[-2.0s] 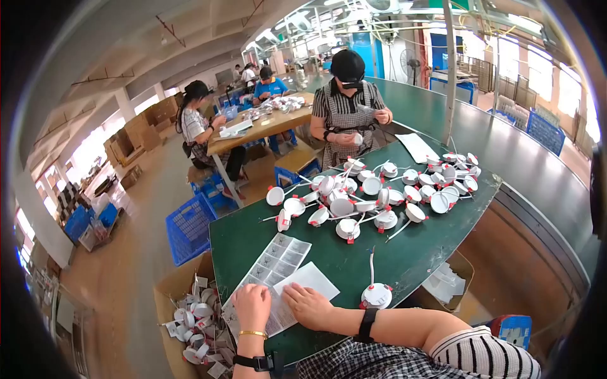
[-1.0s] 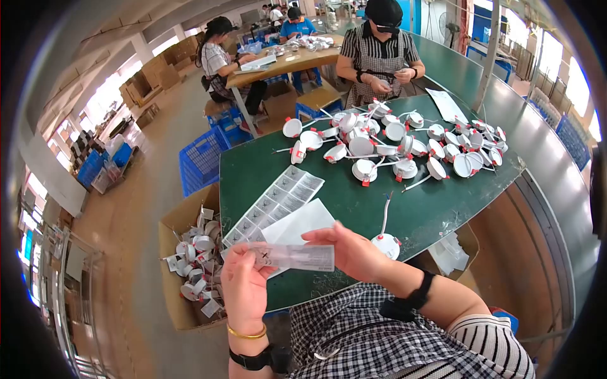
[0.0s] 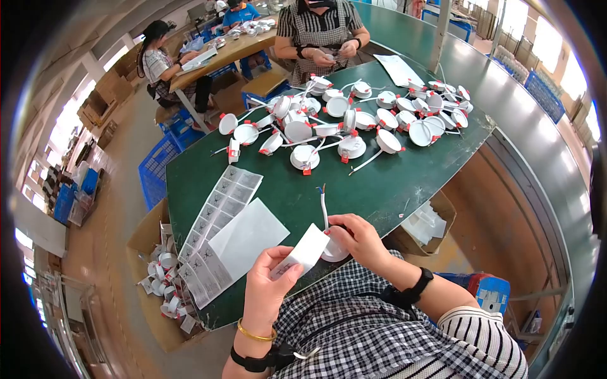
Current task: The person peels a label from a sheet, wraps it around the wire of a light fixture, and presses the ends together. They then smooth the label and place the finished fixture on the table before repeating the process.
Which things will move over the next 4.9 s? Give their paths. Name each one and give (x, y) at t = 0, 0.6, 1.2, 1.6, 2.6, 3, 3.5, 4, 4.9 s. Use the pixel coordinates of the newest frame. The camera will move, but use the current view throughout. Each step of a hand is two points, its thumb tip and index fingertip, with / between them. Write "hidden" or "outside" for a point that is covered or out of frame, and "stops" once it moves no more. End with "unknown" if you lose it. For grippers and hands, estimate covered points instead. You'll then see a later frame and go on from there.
white round light fixture with red clips and wire: (334, 247) (330, 299) (335, 304) (337, 303) (336, 302) (336, 298) (332, 289) (349, 281) (352, 287)
silver printed label: (302, 253) (299, 257) (304, 261) (307, 259) (308, 259) (309, 257) (305, 255) (315, 246) (316, 254)
left hand: (302, 266)/(293, 252) (290, 268)/(286, 261) (294, 265)/(292, 264) (297, 262)/(296, 263) (297, 261)/(297, 262) (296, 260)/(296, 262) stops
right hand: (337, 228)/(334, 219) (317, 276)/(316, 273) (318, 282)/(321, 282) (321, 280)/(323, 281) (321, 279)/(324, 280) (324, 280)/(327, 275) (320, 277)/(324, 268) (339, 262)/(338, 249) (345, 260)/(344, 253)

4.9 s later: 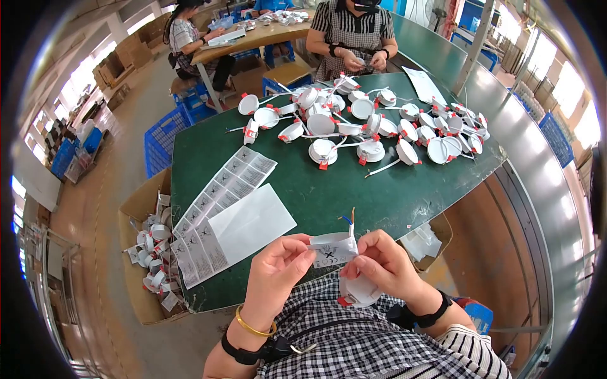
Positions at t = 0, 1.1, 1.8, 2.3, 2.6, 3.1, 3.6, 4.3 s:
white round light fixture with red clips and wire: (360, 288) hidden (343, 284) (355, 289) (358, 289) (363, 281) (342, 273) hidden
silver printed label: (332, 249) (327, 246) (327, 235) (334, 238) (330, 252) (335, 243) (311, 233) hidden
left hand: (311, 253)/(309, 249) (310, 249)/(304, 248) (305, 237)/(287, 229) (326, 236)/(331, 244) (348, 241)/(341, 243) (328, 241)/(325, 235) (290, 244)/(294, 244) (132, 200)/(131, 198)

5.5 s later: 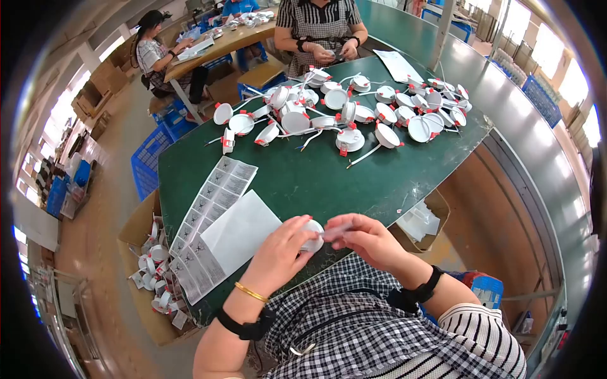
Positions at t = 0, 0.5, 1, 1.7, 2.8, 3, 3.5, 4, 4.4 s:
white round light fixture with red clips and wire: (310, 236) (321, 236) (325, 224) (320, 224) (320, 224) (320, 224) (320, 224) (319, 226) (337, 255)
silver printed label: hidden hidden hidden (214, 263) (251, 268) (287, 257) (342, 272) (282, 256) (278, 245)
left hand: (311, 256)/(313, 236) (330, 244)/(320, 230) (334, 235)/(321, 216) (191, 247)/(188, 242) (210, 289)/(211, 282) (262, 280)/(249, 256) (325, 290)/(327, 259) (273, 263)/(268, 250) (266, 259)/(267, 247)
right hand: (343, 235)/(330, 219) (311, 223)/(305, 215) (313, 201)/(309, 172) (222, 252)/(209, 238) (279, 236)/(259, 254) (319, 251)/(314, 243) (359, 258)/(348, 254) (318, 206)/(316, 197) (333, 231)/(325, 229)

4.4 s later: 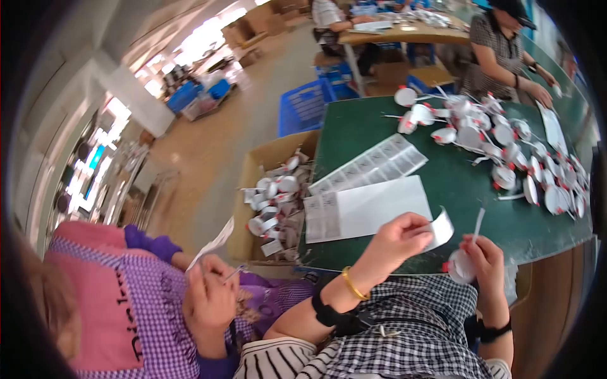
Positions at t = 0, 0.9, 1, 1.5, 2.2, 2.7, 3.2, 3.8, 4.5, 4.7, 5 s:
white round light fixture with red clips and wire: (462, 266) (432, 289) (429, 291) (426, 293) (428, 293) (430, 293) (439, 293) (437, 297) (442, 298) (442, 297) (439, 293)
silver printed label: (436, 231) (421, 240) (423, 243) (414, 246) (417, 245) (414, 245) (432, 243) (435, 245) (444, 244) stops
left hand: (430, 237)/(430, 227) (420, 240)/(419, 233) (418, 241)/(417, 234) (413, 245)/(410, 237) (415, 244)/(413, 237) (417, 244)/(415, 234) (421, 243)/(420, 229) (414, 241)/(416, 240) (425, 240)/(426, 240) (424, 240)/(423, 240) (425, 237)/(422, 237)
right hand: (472, 245)/(466, 240) (432, 268)/(442, 260) (429, 269)/(441, 258) (427, 272)/(440, 260) (428, 272)/(440, 260) (431, 274)/(436, 246) (450, 271)/(452, 245) (452, 274)/(453, 247) (459, 273)/(462, 245) stops

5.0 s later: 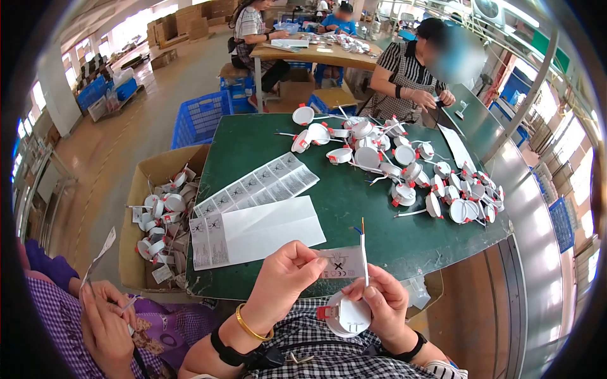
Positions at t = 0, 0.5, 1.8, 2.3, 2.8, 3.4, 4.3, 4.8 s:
white round light fixture with red clips and wire: (347, 316) (348, 303) (335, 287) (344, 275) (352, 310) (347, 313) (338, 284) (342, 292)
silver printed label: (340, 262) (344, 256) (340, 237) (346, 221) (342, 255) (339, 268) (340, 238) (341, 248)
left hand: (322, 263)/(318, 262) (324, 258)/(319, 257) (315, 243)/(298, 214) (514, 292)/(500, 301) (346, 254)/(349, 250) (347, 258)/(350, 252) (457, 310)/(460, 297) (327, 248)/(330, 244)
right hand: (366, 292)/(365, 263) (371, 285)/(371, 262) (358, 270)/(350, 260) (362, 255)/(359, 242) (365, 284)/(357, 273) (360, 291)/(353, 284) (357, 242)/(354, 245) (361, 251)/(357, 250)

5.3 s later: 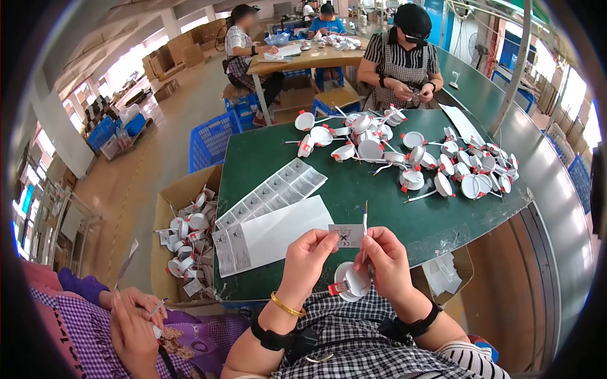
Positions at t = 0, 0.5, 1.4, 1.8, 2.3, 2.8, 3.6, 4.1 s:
white round light fixture with red clips and wire: (352, 281) (350, 284) (327, 256) (322, 248) (325, 259) (312, 252) (247, 228) hidden
silver printed label: (346, 236) (337, 233) (323, 211) (306, 203) (310, 210) (291, 205) (220, 189) hidden
left hand: (334, 238)/(337, 240) (325, 235)/(331, 235) (306, 228)/(311, 221) (323, 253)/(321, 240) (326, 263)/(327, 251) (310, 258)/(313, 249) (252, 235)/(242, 222) (193, 230)/(186, 225)
right hand: (368, 239)/(362, 240) (356, 236)/(352, 238) (338, 216)/(338, 218) (336, 204)/(327, 202) (325, 182)/(323, 186) (352, 194)/(346, 194) (368, 233)/(365, 235) (368, 234)/(365, 236)

